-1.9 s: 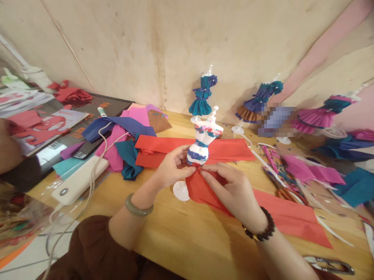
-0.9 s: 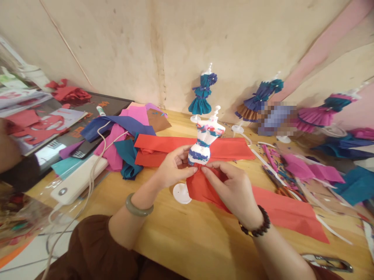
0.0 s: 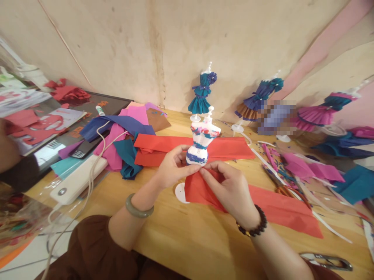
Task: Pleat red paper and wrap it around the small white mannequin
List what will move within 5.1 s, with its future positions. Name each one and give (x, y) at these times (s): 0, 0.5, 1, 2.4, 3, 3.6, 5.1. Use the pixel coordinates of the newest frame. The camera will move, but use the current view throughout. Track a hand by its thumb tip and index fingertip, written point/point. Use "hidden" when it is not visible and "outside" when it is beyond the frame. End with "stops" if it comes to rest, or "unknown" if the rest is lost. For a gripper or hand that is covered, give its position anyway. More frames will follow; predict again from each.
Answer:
small white mannequin with blue paper remnants: (199, 149) (190, 145) (188, 143) (218, 151) (212, 145) (205, 140) (209, 143)
red paper strip: (260, 201) (251, 197) (243, 189) (261, 192) (258, 189) (260, 195) (258, 199)
left hand: (202, 168)/(195, 152) (194, 157)/(188, 149) (191, 156)/(188, 147) (203, 163)/(198, 158) (203, 160)/(191, 154) (199, 160)/(187, 150) (203, 160)/(189, 150)
right hand: (203, 169)/(203, 172) (192, 192)/(187, 178) (189, 193)/(185, 198) (217, 154)/(215, 153) (213, 156)/(207, 151) (205, 166)/(208, 170) (206, 165)/(201, 167)

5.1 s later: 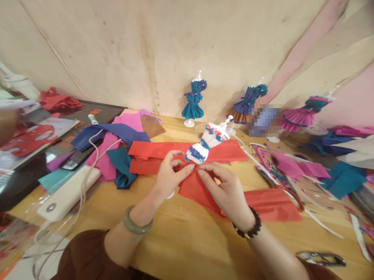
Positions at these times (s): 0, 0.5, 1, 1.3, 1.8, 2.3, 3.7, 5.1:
small white mannequin with blue paper remnants: (202, 149) (204, 149) (203, 149) (202, 149) (201, 149) (200, 151) (187, 145) (200, 151)
red paper strip: (251, 202) (252, 200) (251, 199) (250, 198) (250, 198) (250, 197) (235, 189) (247, 195)
left hand: (197, 166)/(184, 156) (197, 166)/(186, 156) (196, 166)/(187, 157) (197, 167)/(191, 162) (197, 168)/(189, 157) (197, 169)/(191, 160) (187, 158)/(186, 155) (194, 166)/(186, 149)
right hand: (200, 171)/(195, 173) (200, 170)/(197, 172) (200, 169)/(199, 171) (200, 169)/(202, 170) (200, 169)/(205, 167) (200, 171)/(205, 170) (182, 197)/(176, 195) (197, 171)/(197, 177)

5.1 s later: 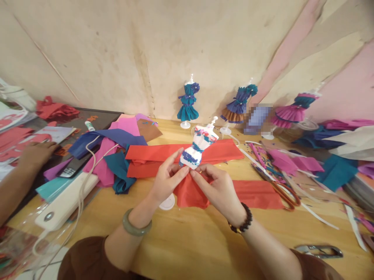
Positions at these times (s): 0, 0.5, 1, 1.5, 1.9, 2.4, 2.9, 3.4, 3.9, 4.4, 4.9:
small white mannequin with blue paper remnants: (195, 152) (196, 152) (192, 150) (192, 151) (193, 151) (195, 152) (195, 153) (196, 153) (196, 154) (189, 160) (192, 161)
red paper strip: (241, 192) (241, 192) (241, 193) (241, 195) (241, 196) (243, 195) (245, 195) (243, 195) (243, 194) (241, 193) (209, 198)
left hand: (189, 167)/(182, 150) (190, 171)/(182, 149) (189, 167)/(181, 149) (189, 168)/(179, 149) (189, 168)/(180, 149) (190, 169)/(183, 148) (190, 170)/(181, 148) (190, 170)/(182, 149) (189, 167)/(184, 151) (193, 178)/(189, 154) (194, 177)/(182, 149)
right hand: (193, 172)/(193, 178) (193, 172)/(194, 177) (192, 171)/(194, 178) (193, 174)/(189, 174) (193, 171)/(192, 173) (194, 171)/(194, 174) (192, 171)/(195, 173) (193, 169)/(199, 162) (193, 169)/(207, 147) (190, 175)/(199, 148) (197, 164)/(195, 152)

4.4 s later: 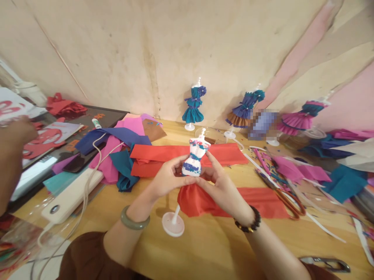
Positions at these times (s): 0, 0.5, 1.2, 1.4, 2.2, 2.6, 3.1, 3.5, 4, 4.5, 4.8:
small white mannequin with blue paper remnants: (194, 162) (197, 163) (191, 158) (179, 149) (180, 149) (185, 153) (190, 156) (191, 156) (195, 158) (197, 159) (199, 161)
red paper strip: (247, 198) (213, 201) (208, 197) (201, 179) (219, 184) (197, 182) (237, 187) (238, 189) (212, 206) stops
left hand: (198, 180)/(194, 156) (199, 179)/(187, 150) (195, 174)/(188, 158) (185, 161)/(177, 151) (183, 160)/(178, 151) (188, 167)/(184, 154) (190, 172)/(188, 154) (190, 172)/(188, 154) (190, 170)/(191, 155) (192, 171)/(193, 154) (194, 171)/(196, 155)
right hand: (195, 177)/(204, 150) (203, 166)/(200, 154) (206, 171)/(206, 152) (194, 196)/(194, 168) (188, 200)/(179, 201) (202, 179)/(197, 172) (194, 177)/(199, 185) (194, 177)/(194, 180) (193, 178)/(199, 181) (194, 175)/(198, 168) (195, 176)/(196, 164)

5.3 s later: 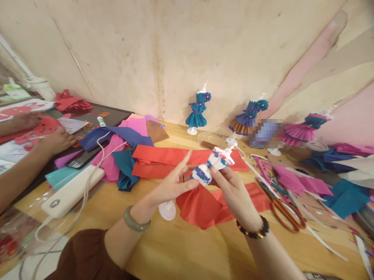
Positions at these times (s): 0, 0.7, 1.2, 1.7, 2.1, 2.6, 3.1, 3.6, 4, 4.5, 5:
small white mannequin with blue paper remnants: (207, 169) (229, 159) (225, 160) (227, 160) (212, 168) (204, 170) (196, 160) (197, 159) (197, 159) (198, 159) (199, 161)
red paper strip: (214, 208) (222, 195) (221, 192) (223, 191) (221, 195) (213, 199) (211, 204) (210, 207) stops
left hand: (198, 180)/(192, 152) (198, 192)/(204, 177) (191, 183)/(201, 186) (190, 190)/(207, 184) (199, 186)/(197, 160) (199, 186)/(197, 162) (192, 176)/(188, 154) (192, 178)/(185, 151) (194, 177)/(188, 152) (195, 179)/(189, 153) (196, 180)/(192, 155)
right hand: (211, 167)/(206, 171) (234, 157)/(228, 162) (231, 157)/(224, 161) (233, 155)/(226, 160) (217, 164)/(209, 165) (212, 168)/(202, 168) (198, 186)/(197, 190) (197, 185)/(196, 188) (197, 183)/(193, 181) (198, 181)/(196, 182) (199, 180)/(200, 182)

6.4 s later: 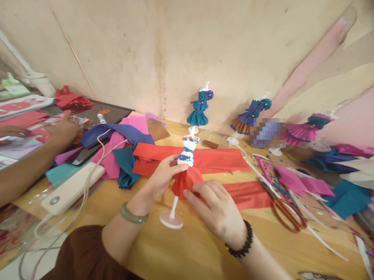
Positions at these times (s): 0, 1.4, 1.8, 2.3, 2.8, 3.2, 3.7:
small white mannequin with blue paper remnants: (187, 155) (196, 158) (198, 159) (196, 159) (194, 156) (195, 158) (198, 159)
red paper strip: (231, 193) (206, 195) (205, 198) (207, 199) (207, 203) stops
left hand: (191, 166)/(188, 162) (193, 174)/(194, 159) (196, 181)/(196, 158) (194, 179)/(194, 157) (193, 177)/(192, 155) (194, 179)/(194, 156) (195, 180)/(195, 157)
right hand: (193, 196)/(186, 196) (198, 177)/(203, 170) (199, 178)/(205, 167) (199, 179)/(204, 163) (198, 182)/(195, 185) (198, 180)/(195, 182) (198, 178)/(198, 183)

